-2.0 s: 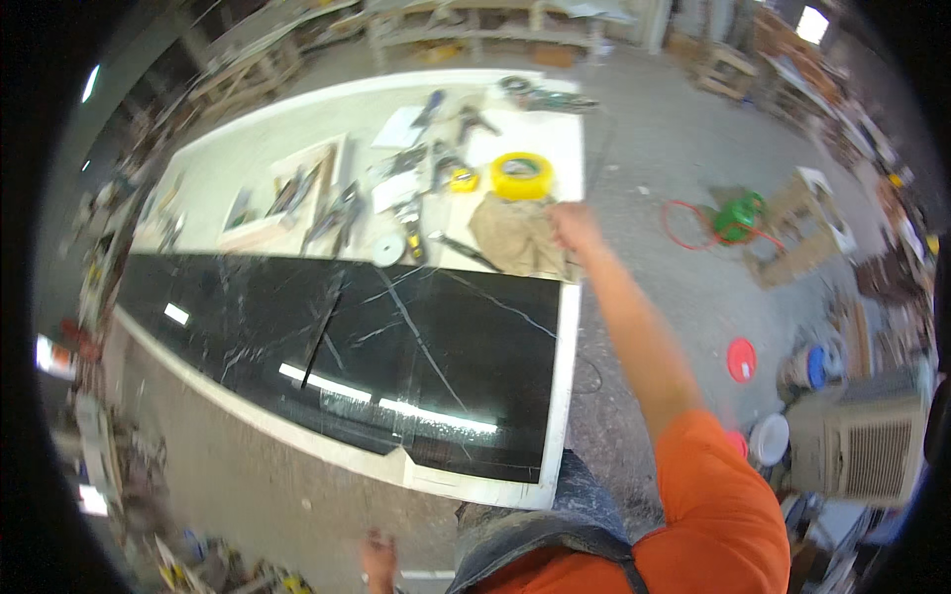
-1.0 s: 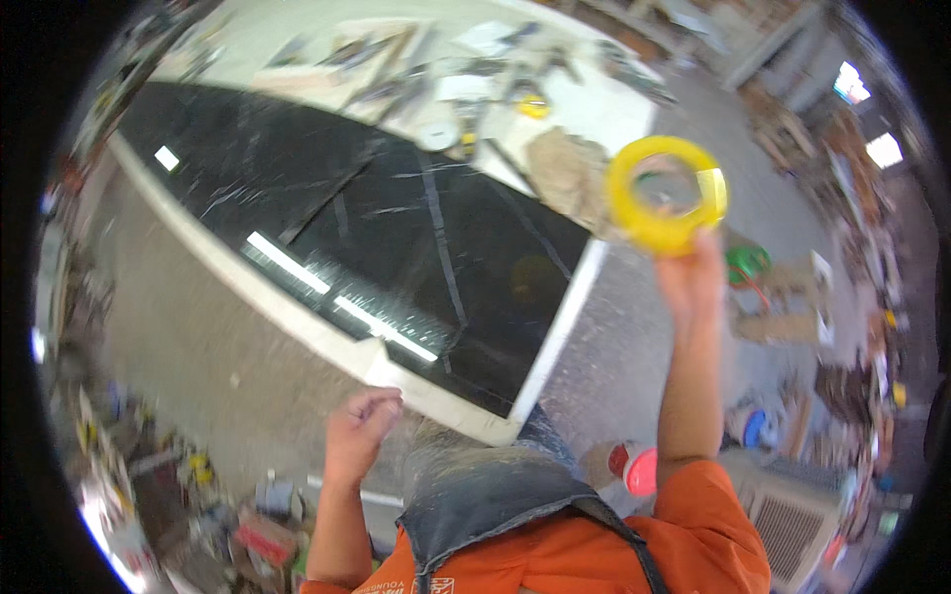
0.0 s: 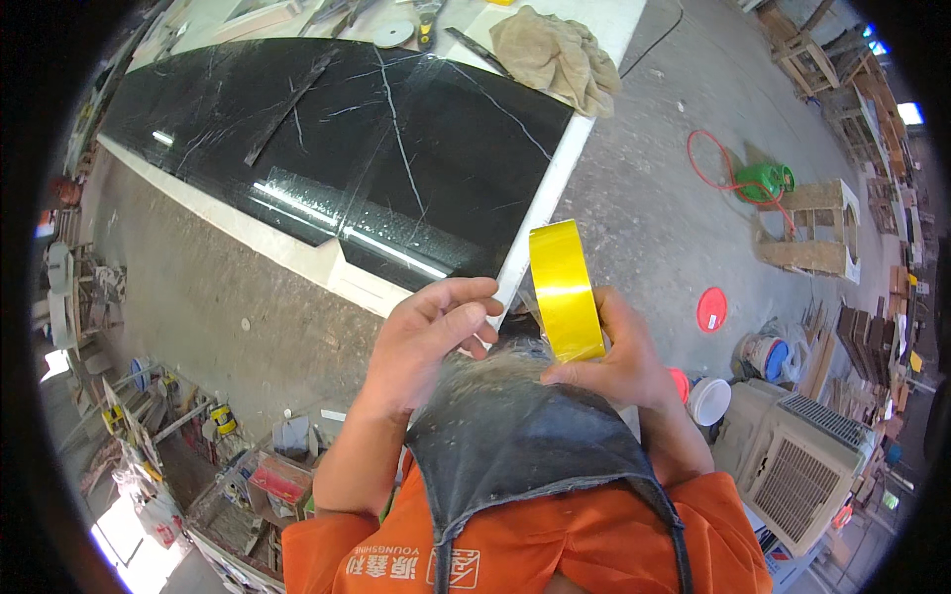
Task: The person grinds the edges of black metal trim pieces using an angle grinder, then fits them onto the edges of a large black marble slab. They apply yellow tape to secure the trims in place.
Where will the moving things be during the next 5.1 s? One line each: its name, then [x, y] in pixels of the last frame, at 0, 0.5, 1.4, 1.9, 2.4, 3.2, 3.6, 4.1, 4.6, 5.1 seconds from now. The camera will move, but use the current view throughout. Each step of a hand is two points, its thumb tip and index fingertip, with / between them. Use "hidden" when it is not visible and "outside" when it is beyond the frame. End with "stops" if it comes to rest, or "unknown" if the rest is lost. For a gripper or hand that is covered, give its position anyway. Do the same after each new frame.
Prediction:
yellow tape roll: [565, 291] [512, 311] [567, 350] [550, 337] [544, 330] [537, 327] [533, 321] stops
left hand: [473, 308]/[487, 288] [470, 338]/[479, 311] [329, 279]/[331, 282] [340, 247]/[335, 249] [345, 247]/[339, 249] [338, 248]/[333, 251] [332, 246]/[327, 247] [331, 244]/[324, 245] [332, 245]/[327, 247] [336, 246]/[318, 231]
right hand: [544, 378]/[567, 307] [511, 403]/[525, 319] [570, 366]/[592, 355] [553, 339]/[582, 346] [551, 334]/[578, 341] [547, 333]/[574, 340] [537, 329]/[568, 336] stops

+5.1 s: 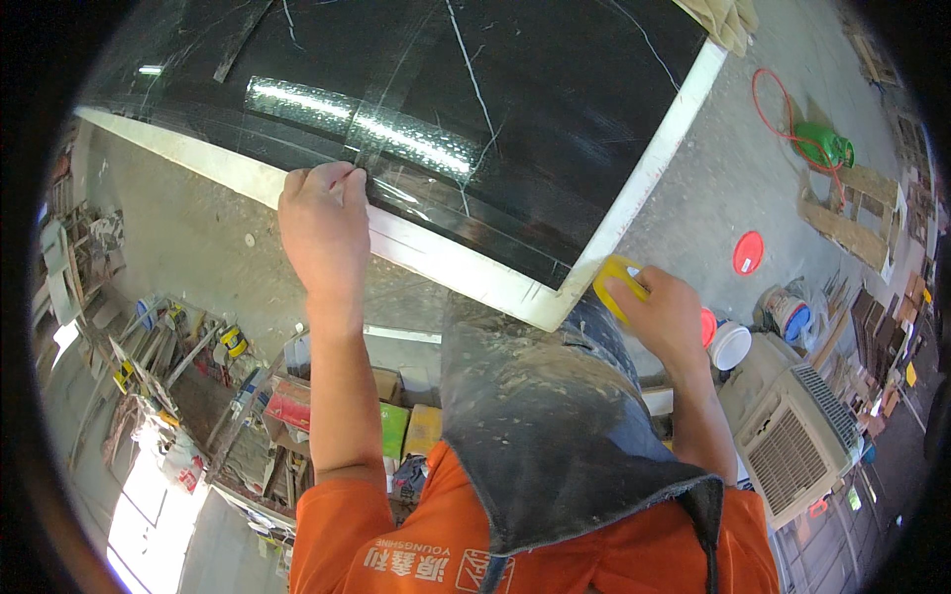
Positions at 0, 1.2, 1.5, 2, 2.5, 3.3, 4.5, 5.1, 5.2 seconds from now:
yellow tape roll: [620, 288] [617, 279] [622, 278] [605, 299] hidden hidden [582, 320] hidden hidden
black utility knife: hidden hidden hidden hidden outside outside [429, 86] [241, 301] [218, 294]
left hand: [353, 174]/[326, 154] [435, 104]/[392, 57] [424, 103]/[389, 60] [628, 255]/[612, 179] [491, 140]/[428, 73] [364, 216]/[349, 204] [366, 416]/[358, 411] [325, 408]/[324, 403] [299, 405]/[300, 400]
right hand: [613, 283]/[639, 291] [605, 283]/[635, 291] [597, 280]/[627, 289] [589, 278]/[597, 266] [628, 280]/[618, 259] outside [403, 99]/[411, 105] [230, 328]/[242, 331] [212, 324]/[222, 327]

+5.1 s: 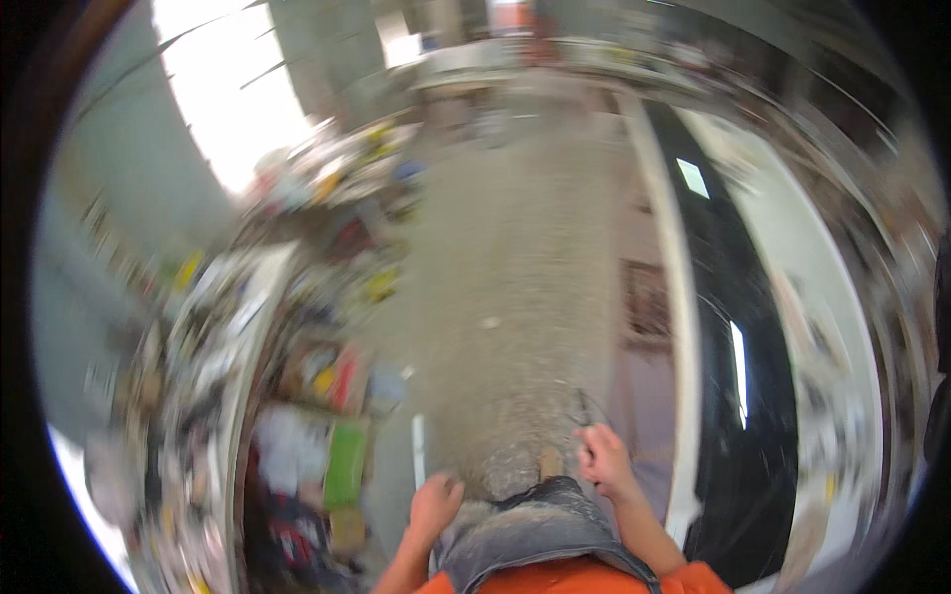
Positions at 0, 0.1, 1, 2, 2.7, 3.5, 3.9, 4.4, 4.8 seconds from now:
black utility knife: [585, 426] [587, 402] [468, 389] [543, 353] [584, 309] [571, 272] [590, 283] [628, 297] [661, 328]
left hand: [461, 487]/[454, 479] [465, 463]/[458, 457] [430, 389]/[437, 385] [538, 335]/[539, 339] [580, 283]/[579, 289] [568, 244]/[567, 251] [589, 255]/[584, 262] [625, 264]/[623, 271] [664, 290]/[662, 293]
right hand: [588, 431]/[576, 436] [586, 410]/[576, 414] [479, 398]/[470, 392] [552, 363]/[545, 358] [590, 312]/[584, 307] [573, 265]/[570, 271] [588, 277]/[585, 293] [633, 293]/[628, 308] [674, 323]/[666, 336]

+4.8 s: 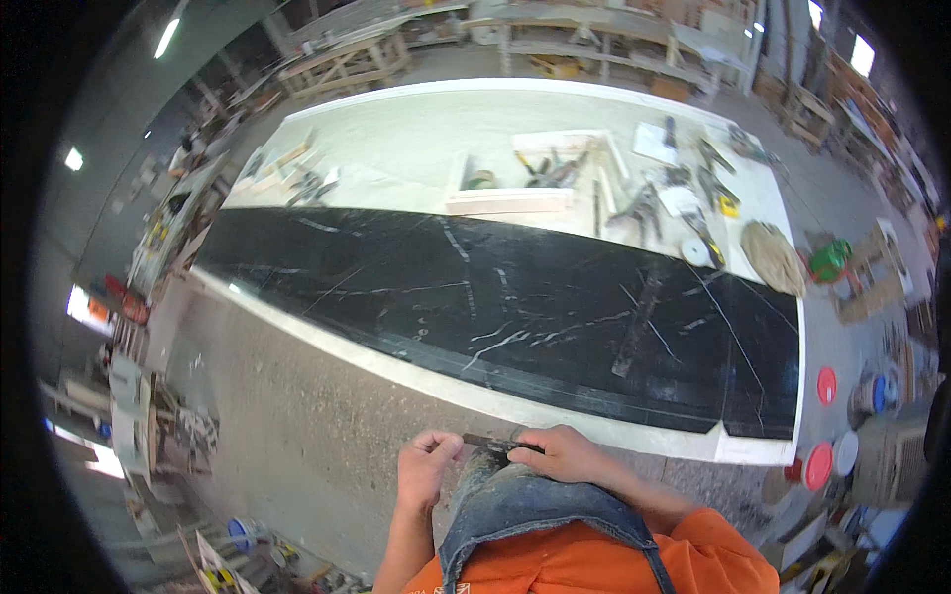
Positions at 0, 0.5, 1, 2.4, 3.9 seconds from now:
black utility knife: [499, 444] [533, 404] [533, 377] [511, 368] [744, 577]
left hand: [454, 440]/[457, 443] [500, 382]/[499, 384] [455, 258]/[452, 247] [448, 205]/[447, 181] [748, 578]/[738, 582]
right hand: [510, 457]/[519, 454] [533, 415]/[538, 417] [524, 389]/[528, 403] [499, 374]/[508, 384] outside

